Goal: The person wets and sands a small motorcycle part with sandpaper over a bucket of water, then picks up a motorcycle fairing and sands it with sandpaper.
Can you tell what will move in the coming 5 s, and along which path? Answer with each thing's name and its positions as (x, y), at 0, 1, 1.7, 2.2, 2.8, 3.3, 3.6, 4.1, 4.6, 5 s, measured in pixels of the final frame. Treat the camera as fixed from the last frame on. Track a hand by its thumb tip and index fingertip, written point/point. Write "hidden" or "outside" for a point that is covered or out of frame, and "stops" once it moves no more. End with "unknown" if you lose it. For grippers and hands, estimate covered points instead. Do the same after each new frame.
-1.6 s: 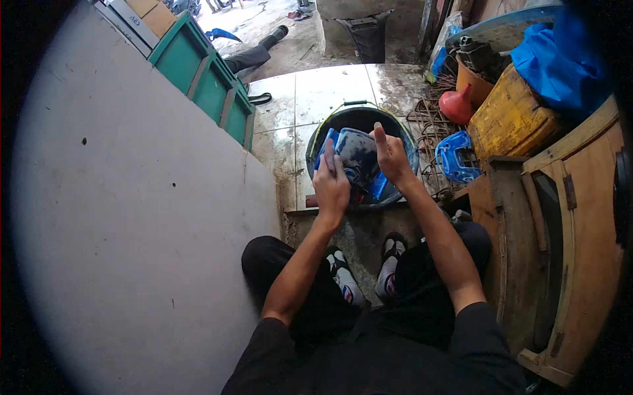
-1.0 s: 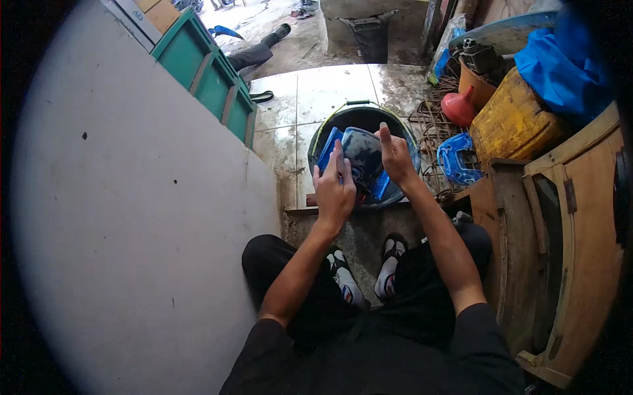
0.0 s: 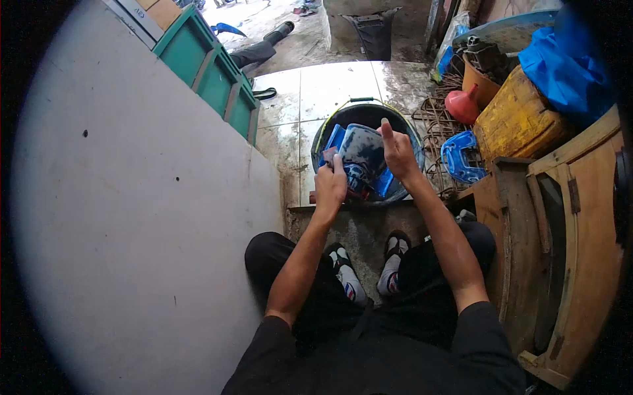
gray and reddish sandpaper sheet: (329, 156) (333, 152) (355, 158) (340, 150) (342, 150) (335, 146) (335, 146) (337, 147) (352, 153) (338, 150)
left hand: (335, 155)/(337, 167) (340, 157)/(334, 150) (365, 165)/(356, 138) (353, 151)/(339, 129) (354, 151)/(341, 128) (347, 151)/(335, 131) (348, 150)/(336, 129) (350, 150)/(340, 127) (361, 158)/(353, 133) (347, 150)/(336, 131)

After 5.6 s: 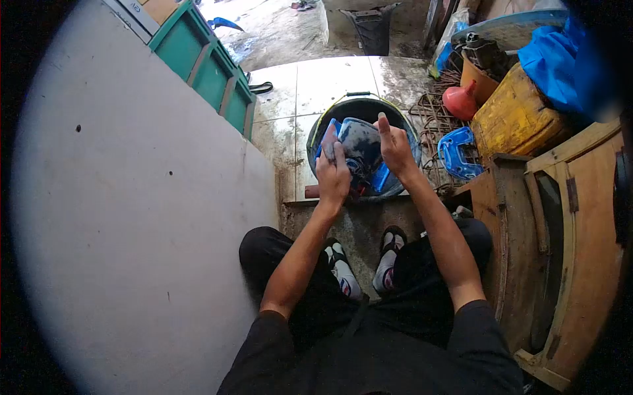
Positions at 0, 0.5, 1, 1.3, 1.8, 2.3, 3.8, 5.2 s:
gray and reddish sandpaper sheet: (329, 142) (329, 143) (335, 142) (332, 143) (331, 155) (338, 150) (331, 144) (334, 144)
left hand: (340, 145)/(331, 124) (337, 143)/(335, 126) (342, 143)/(337, 126) (337, 142)/(339, 128) (333, 153)/(333, 154) (347, 150)/(333, 134) stops

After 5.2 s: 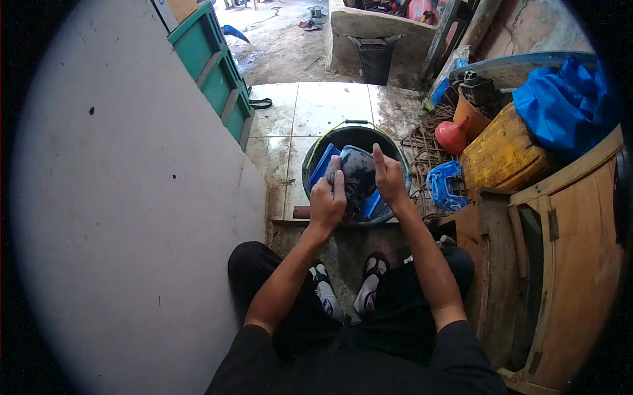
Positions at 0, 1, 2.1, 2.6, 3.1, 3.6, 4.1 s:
left hand: (338, 170)/(337, 158) (330, 177)/(328, 174) (335, 170)/(335, 158) (340, 171)/(339, 154) (344, 174)/(345, 156) (339, 171)/(335, 159) (354, 180)/(350, 158)

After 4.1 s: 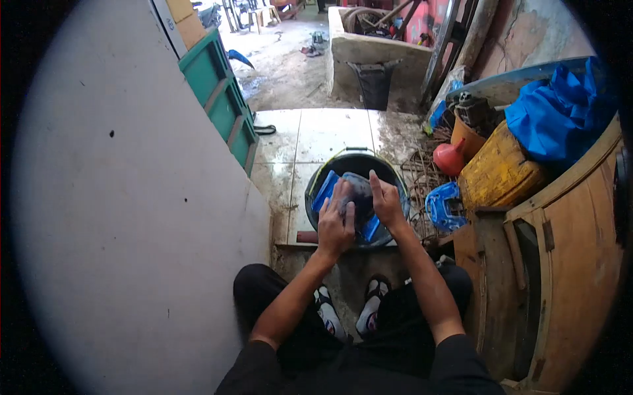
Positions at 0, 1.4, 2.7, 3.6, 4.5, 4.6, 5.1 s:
gray and reddish sandpaper sheet: (344, 197) (341, 197) (329, 194) (346, 192) (353, 195) (338, 191) (335, 194)
left hand: (353, 206)/(349, 185) (341, 199)/(340, 184) (337, 197)/(337, 188) (351, 199)/(345, 177) (362, 210)/(363, 186) (349, 197)/(341, 175) (337, 195)/(337, 178)
right hand: (372, 174)/(373, 192) (373, 176)/(372, 192) (371, 177)/(372, 196) (382, 176)/(368, 189) (387, 175)/(370, 185) (384, 176)/(368, 188) (382, 174)/(370, 187)

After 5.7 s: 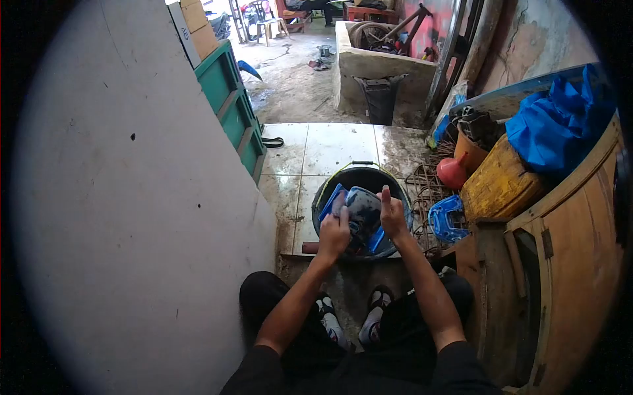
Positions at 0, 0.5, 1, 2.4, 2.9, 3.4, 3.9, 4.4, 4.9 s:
gray and reddish sandpaper sheet: (339, 203) (343, 207) (338, 209) (335, 214) (332, 214) (340, 207) (354, 209) (350, 205) (340, 202)
left hand: (344, 208)/(339, 197) (346, 208)/(346, 197) (342, 213)/(340, 203) (341, 219)/(335, 213) (336, 215)/(334, 218) (345, 208)/(345, 217) (356, 213)/(354, 193) (356, 211)/(352, 190) (344, 205)/(344, 194)
right hand: (388, 188)/(381, 208) (388, 187)/(379, 202) (386, 188)/(377, 200) (383, 187)/(379, 208) (382, 188)/(383, 210) (384, 186)/(384, 209) (381, 186)/(382, 207) (380, 188)/(382, 209) (372, 191)/(378, 209)

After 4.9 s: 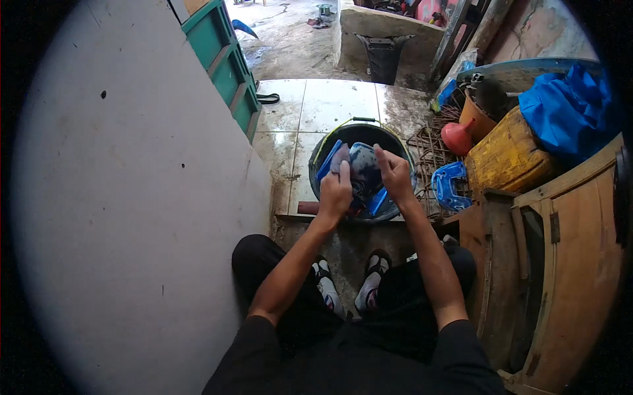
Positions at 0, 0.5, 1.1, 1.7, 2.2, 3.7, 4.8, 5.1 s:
gray and reddish sandpaper sheet: (340, 159) (331, 167) (338, 170) (344, 159) (354, 168) (501, 146) (417, 168) (410, 165)
blue patchily sanded motorcycle cover: (363, 175) (359, 174) (361, 174) (363, 187) (363, 187) (418, 151) (407, 149) (398, 162)
red and black motorcycle fairing: hidden (353, 207) (353, 207) (353, 207) (353, 207) (353, 207) (337, 130) (333, 141)
left hand: (346, 162)/(345, 150) (337, 170)/(334, 167) (344, 175)/(339, 160) (330, 155)/(340, 152) (338, 156)/(358, 160) (314, 160)/(317, 164) (263, 124)/(285, 114) (267, 121)/(284, 117)
right hand: (377, 149)/(382, 168) (367, 156)/(376, 168) (368, 155)/(375, 167) (372, 151)/(372, 155) (364, 169)/(367, 163) (516, 151)/(499, 132) (429, 167)/(423, 167) (421, 158)/(419, 161)

